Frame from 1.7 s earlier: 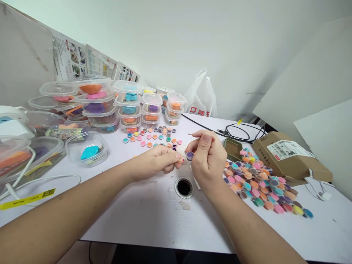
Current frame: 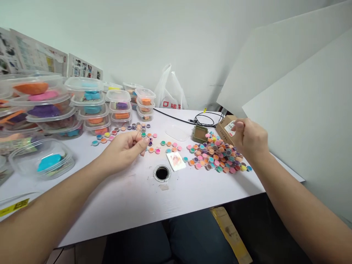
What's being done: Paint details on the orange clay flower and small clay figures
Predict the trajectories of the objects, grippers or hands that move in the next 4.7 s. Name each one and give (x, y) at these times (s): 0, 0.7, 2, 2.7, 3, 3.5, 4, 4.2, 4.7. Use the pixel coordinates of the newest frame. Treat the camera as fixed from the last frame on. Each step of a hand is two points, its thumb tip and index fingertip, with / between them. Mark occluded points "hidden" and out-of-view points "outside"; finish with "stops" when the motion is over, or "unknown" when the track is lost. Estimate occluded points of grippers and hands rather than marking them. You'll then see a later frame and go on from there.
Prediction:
orange clay flower: (111, 161) (111, 161) (138, 148) (139, 150) stops
thin paintbrush: hidden (158, 143) (158, 140) (151, 145) stops
left hand: (149, 139)/(140, 152) (121, 141)/(118, 123) (142, 154)/(143, 141) (146, 158)/(148, 143) (146, 158)/(149, 145) stops

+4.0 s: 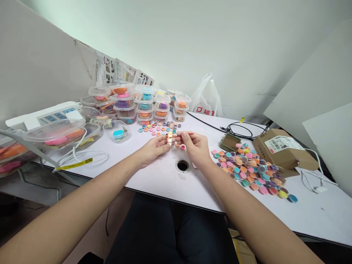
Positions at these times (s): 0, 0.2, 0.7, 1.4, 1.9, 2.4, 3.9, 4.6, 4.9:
orange clay flower: (169, 139) (169, 139) (170, 139) (169, 138) (169, 138) (164, 134) (149, 113) (142, 109) (137, 106)
thin paintbrush: (178, 136) (178, 135) (179, 135) (179, 134) (177, 137) (180, 132) (175, 123) (172, 124) (164, 123)
strip of brown, orange and purple paint pots: (177, 145) (177, 145) (177, 145) (177, 145) (177, 145) (177, 145) (177, 145) (177, 145) (170, 138)
left hand: (172, 146)/(178, 137) (173, 146)/(178, 137) (173, 147)/(178, 137) (173, 147)/(177, 137) (172, 147)/(176, 139) (167, 138)/(170, 134) (154, 116)/(155, 117) (151, 111)/(148, 113) (146, 108)/(144, 109)
right hand: (181, 132)/(177, 135) (181, 131)/(177, 135) (182, 130)/(178, 135) (182, 128)/(178, 134) (179, 142)/(172, 142) (186, 133)/(181, 135) (174, 132)/(173, 134) (174, 132)/(171, 135) (167, 129)/(164, 132)

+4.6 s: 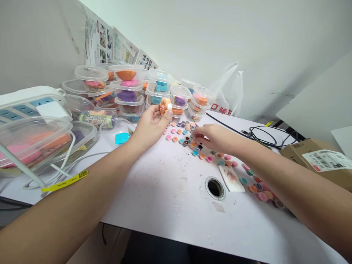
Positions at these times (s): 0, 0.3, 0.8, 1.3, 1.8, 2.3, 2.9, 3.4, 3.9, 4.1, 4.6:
orange clay flower: (166, 106) (158, 101) (165, 108) (176, 114) (182, 123) (189, 130) (191, 132) stops
thin paintbrush: (196, 127) (188, 126) (182, 139) (193, 158) (181, 159) (214, 138) (208, 139) (211, 139) (207, 140) (209, 142) (207, 144)
strip of brown, orange and purple paint pots: (190, 144) (186, 142) (177, 161) stops
left hand: (176, 110)/(169, 111) (169, 104)/(164, 105) (175, 111)/(167, 109) (183, 125)/(182, 115) (187, 138)/(188, 119) (194, 146)/(197, 127) (195, 147)/(198, 129) (195, 148)/(198, 131) (196, 149)/(200, 133) (196, 149)/(199, 133) (197, 148)/(201, 135)
right hand: (198, 138)/(194, 141) (192, 135)/(187, 138) (184, 158)/(180, 159) (194, 153)/(188, 164) (182, 157)/(180, 167) (233, 138)/(216, 139) (220, 136)/(207, 139) (224, 138)/(208, 138) (219, 140)/(205, 140) (219, 141)/(206, 141) (218, 147)/(206, 142)

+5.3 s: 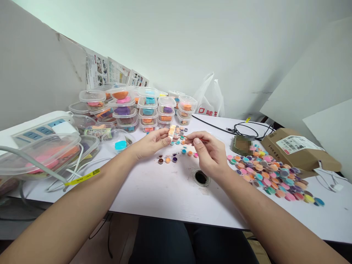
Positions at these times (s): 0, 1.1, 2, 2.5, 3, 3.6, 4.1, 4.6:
left hand: (175, 139)/(180, 137) (172, 133)/(173, 136) (175, 138)/(177, 143) stops
right hand: (194, 140)/(186, 139) (191, 147)/(183, 149) (191, 141)/(183, 141) (192, 141)/(184, 142) (188, 145)/(179, 145) stops

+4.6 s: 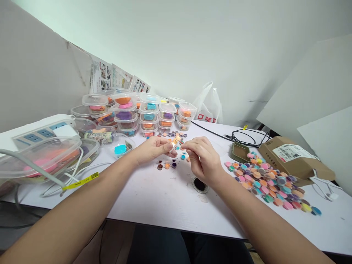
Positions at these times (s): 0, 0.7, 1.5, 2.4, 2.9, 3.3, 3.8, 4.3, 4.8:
orange clay flower: (176, 140) (167, 133) (166, 134) (170, 133) (179, 144) stops
thin paintbrush: (183, 147) (171, 162) (175, 161) (190, 167) (172, 178) (182, 168) (192, 144) (192, 144) (187, 146)
left hand: (174, 145)/(177, 151) (167, 134)/(169, 143) (164, 131)/(169, 139) (175, 144)/(174, 128) (181, 148)/(173, 157) (183, 153)/(181, 144) (182, 157)/(184, 139) stops
right hand: (189, 150)/(180, 149) (173, 161)/(172, 168) (177, 158)/(176, 164) (191, 157)/(191, 170) (170, 165)/(169, 174) (184, 153)/(181, 163) (199, 139)/(191, 144) (199, 138)/(192, 144) (195, 141)/(188, 146)

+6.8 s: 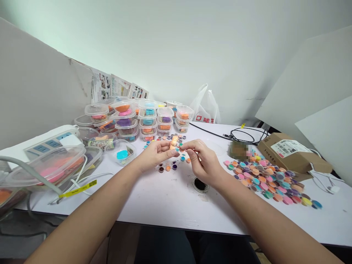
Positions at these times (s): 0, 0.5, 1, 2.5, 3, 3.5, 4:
orange clay flower: (174, 142) (173, 143) (165, 138) (173, 144) stops
thin paintbrush: (184, 148) (185, 150) (171, 165) (184, 147) stops
left hand: (180, 152)/(180, 150) (178, 150)/(179, 149) (173, 145)/(170, 137) (177, 154)/(180, 150) (178, 154)/(180, 149) (178, 156)/(181, 147) (178, 157)/(181, 149)
right hand: (190, 151)/(182, 150) (191, 151)/(184, 150) (173, 163)/(173, 170) (191, 150)/(183, 150) (191, 148)/(184, 146) stops

